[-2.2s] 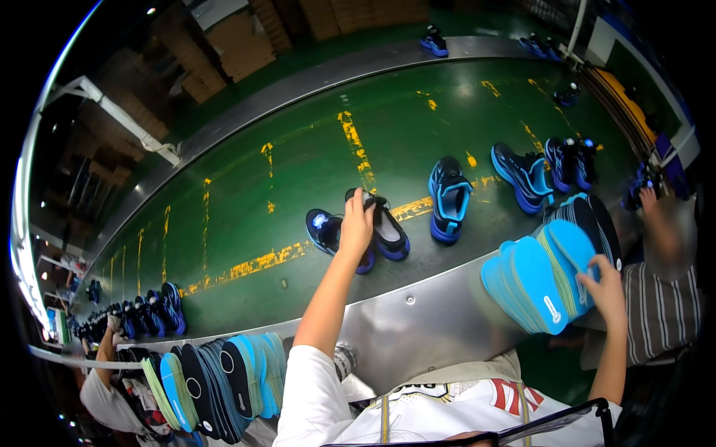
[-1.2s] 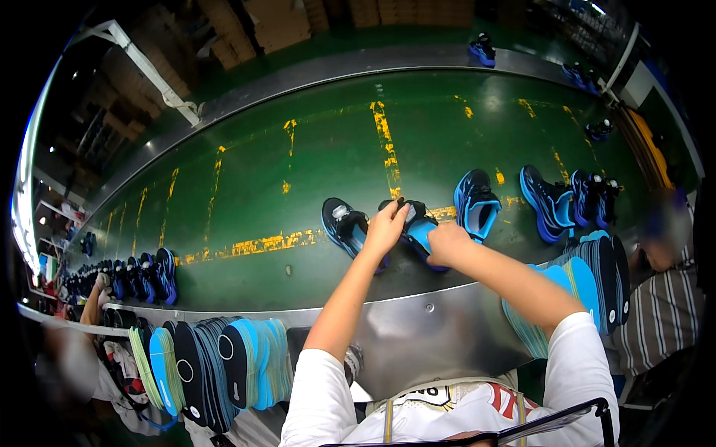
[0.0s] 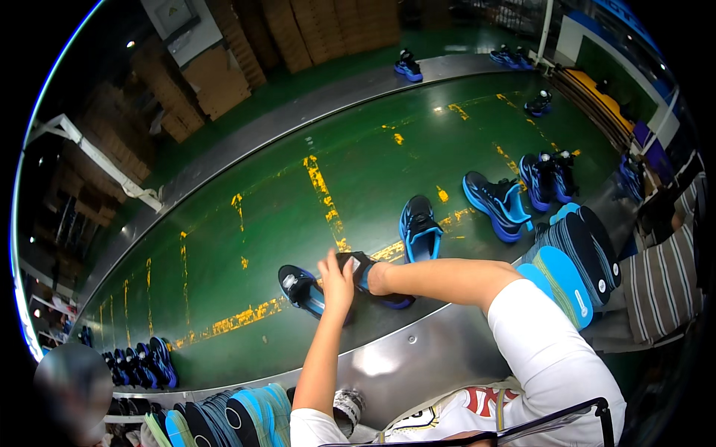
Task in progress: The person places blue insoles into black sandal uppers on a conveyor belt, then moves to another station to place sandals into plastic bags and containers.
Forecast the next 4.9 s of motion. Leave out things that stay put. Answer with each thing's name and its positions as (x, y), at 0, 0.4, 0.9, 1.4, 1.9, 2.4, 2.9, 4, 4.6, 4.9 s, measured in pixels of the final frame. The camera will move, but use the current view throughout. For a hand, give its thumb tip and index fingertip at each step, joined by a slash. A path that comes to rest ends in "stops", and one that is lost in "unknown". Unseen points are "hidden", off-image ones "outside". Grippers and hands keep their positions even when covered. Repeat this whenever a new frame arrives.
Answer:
black sneaker with light blue lining: (421, 230) (421, 230) (421, 230) (430, 244) (440, 245) (443, 242) (440, 242) stops
black insole with blue underside: (588, 248) (588, 248) (590, 237) (586, 216) (443, 242) (452, 245) (442, 244) hidden hidden (439, 244)
left hand: (349, 260)/(334, 251) (358, 274)/(347, 259) (329, 234)/(325, 229) (431, 218)/(418, 208) (430, 210)/(420, 225) (434, 213)/(423, 226) (431, 214)/(421, 228) (442, 223)/(429, 216) (441, 223)/(430, 213) (426, 217)/(412, 213)
right hand: (380, 287)/(379, 283) (378, 310)/(392, 303) (586, 252)/(590, 240) (598, 237)/(603, 226) (462, 249)/(462, 248) (462, 259)/(464, 247) (449, 252)/(449, 251) (438, 257)/(430, 253) (438, 253)/(437, 250) (460, 276)/(467, 269)

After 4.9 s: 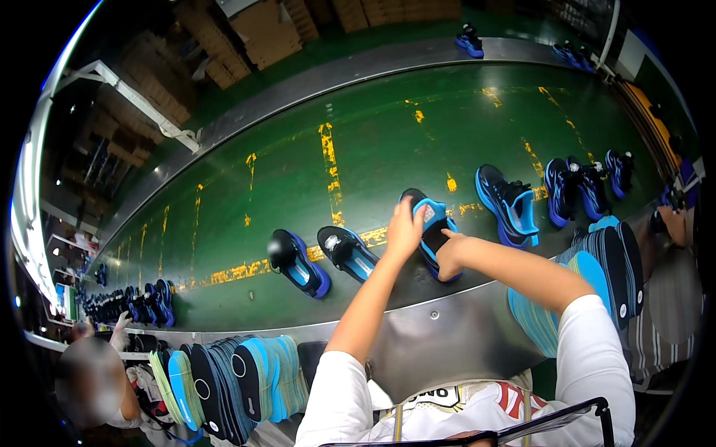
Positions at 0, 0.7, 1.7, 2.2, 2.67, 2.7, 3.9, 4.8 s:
black insole with blue underside: hidden (619, 272) (633, 255) (625, 207) (568, 215) (567, 215) (505, 212) (506, 219)
left hand: (423, 207)/(410, 200) (419, 218)/(415, 208) (419, 206)/(411, 207) (430, 204)/(430, 209) (517, 196)/(503, 177) (512, 192)/(500, 177) (505, 191)/(496, 200) (503, 183)/(492, 196)
right hand: (444, 277)/(457, 270) (438, 277)/(430, 251) (641, 271)/(650, 253) (633, 221)/(629, 216) (572, 210)/(569, 214) (568, 211)/(565, 215) (516, 220)/(515, 218) (509, 224)/(511, 224)

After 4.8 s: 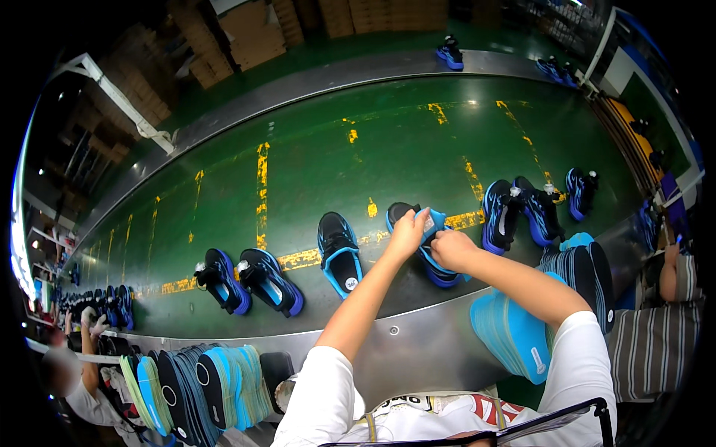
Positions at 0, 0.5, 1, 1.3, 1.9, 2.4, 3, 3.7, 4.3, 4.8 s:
black shoe with purple-blue sole: (499, 217) (499, 217) (499, 217) (499, 217) (499, 217) (499, 217) (499, 217) (499, 217) (482, 220) (474, 225)
black insole with blue underside: (432, 246) hidden hidden hidden hidden (434, 237) (450, 246) stops
blue insole: (538, 329) (538, 329) (538, 329) (538, 329) (538, 329) (538, 329) (538, 329) (588, 295) (575, 239) (481, 219)
left hand: (427, 210)/(417, 221) (426, 212)/(419, 222) (435, 212)/(427, 216) (447, 225)/(435, 213) (428, 219)/(419, 216) (432, 223)/(423, 204) (417, 224)/(415, 218) (483, 186)/(475, 178) (477, 189)/(461, 186) (468, 192)/(455, 192)
right hand: (434, 252)/(438, 252) (440, 258)/(442, 255) (455, 259)/(447, 256) (434, 249)/(426, 244) (440, 251)/(429, 241) (445, 261)/(444, 254) (474, 281)/(465, 259) (549, 348)/(574, 315) (576, 272)/(581, 256) (484, 232)/(484, 231)

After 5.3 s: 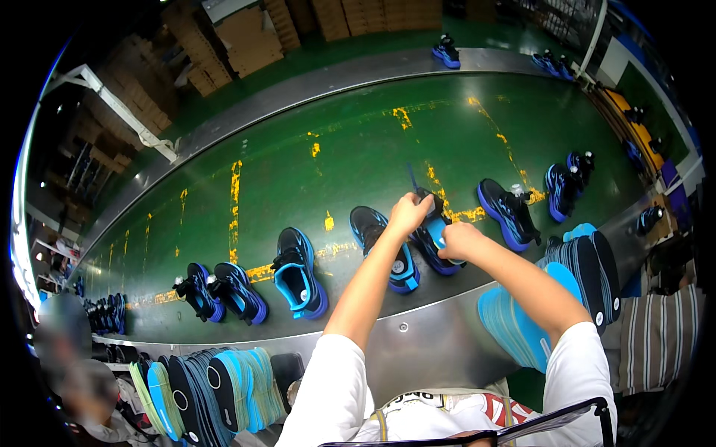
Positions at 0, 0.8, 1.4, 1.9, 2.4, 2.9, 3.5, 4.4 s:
black shoe with purple-blue sole: (508, 215) (508, 215) (508, 215) (508, 215) (506, 217) (469, 232) stops
blue insole: (437, 232) (436, 233) (435, 234) (460, 243) (460, 243) (460, 243) hidden hidden
blue insole: (565, 285) (565, 285) (565, 285) (565, 285) (565, 292) (522, 230) (460, 230) hidden
left hand: (431, 197)/(415, 203) (424, 198)/(412, 199) (420, 217)/(419, 209) (451, 182)/(449, 185) (513, 201)/(500, 183) (467, 196)/(452, 197) (466, 198)/(453, 200) (467, 198)/(452, 207)
right hand: (442, 253)/(447, 244) (448, 251)/(443, 247) (441, 270)/(440, 256) (578, 312)/(586, 294) (584, 321)/(590, 305) (546, 234)/(547, 241) (472, 245)/(477, 237) (472, 249)/(468, 247)

